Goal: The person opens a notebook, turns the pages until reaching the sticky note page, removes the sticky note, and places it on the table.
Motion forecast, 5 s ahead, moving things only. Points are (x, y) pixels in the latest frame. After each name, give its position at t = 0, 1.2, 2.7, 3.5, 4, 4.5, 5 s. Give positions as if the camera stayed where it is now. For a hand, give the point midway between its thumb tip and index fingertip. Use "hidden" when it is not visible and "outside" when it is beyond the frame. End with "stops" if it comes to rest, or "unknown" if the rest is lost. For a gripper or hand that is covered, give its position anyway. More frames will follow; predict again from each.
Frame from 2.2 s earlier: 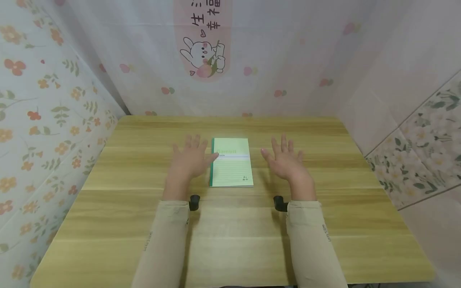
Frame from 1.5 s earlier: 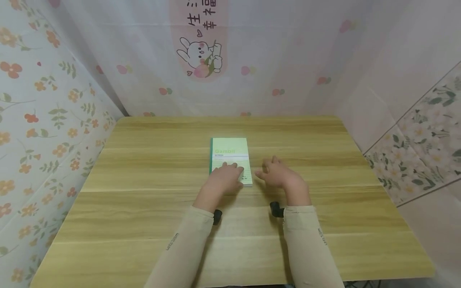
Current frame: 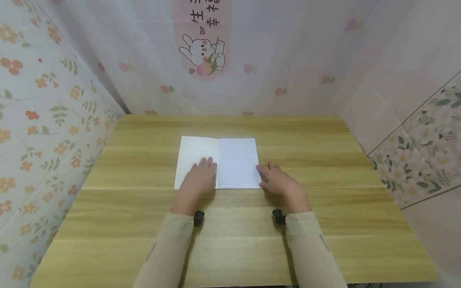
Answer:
left hand: (216, 169) (236, 174) (224, 176) (224, 175) (227, 178) (229, 183) (221, 169)

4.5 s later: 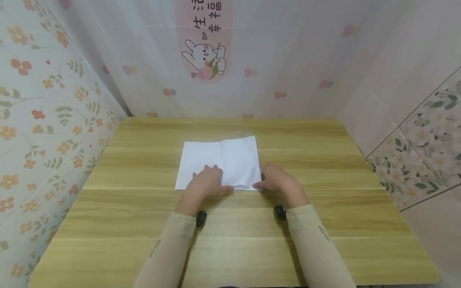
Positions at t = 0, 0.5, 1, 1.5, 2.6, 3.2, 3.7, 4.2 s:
left hand: (229, 184) (222, 170) (219, 166) (216, 177) (217, 177) (217, 177) (219, 176) (224, 182)

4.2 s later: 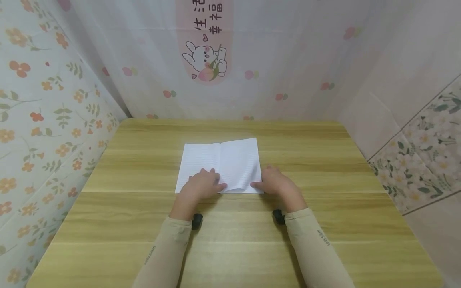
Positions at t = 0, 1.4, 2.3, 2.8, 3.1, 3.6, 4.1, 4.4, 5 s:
pink sticky note: hidden (234, 176) (234, 176) (234, 176) (234, 176) (234, 176) (234, 176) (234, 176) (235, 166)
right hand: (260, 186) (262, 184) (262, 187) (262, 187) (262, 187) (262, 187) (262, 187) (242, 177) (229, 173)

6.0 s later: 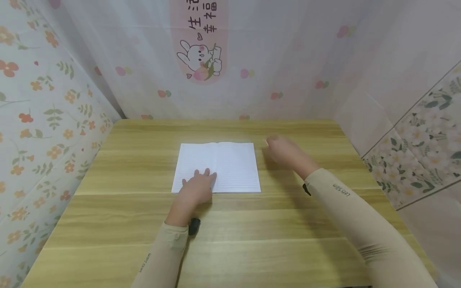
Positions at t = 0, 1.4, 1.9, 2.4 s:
right hand: (270, 142) (281, 156) (285, 157) (285, 157)

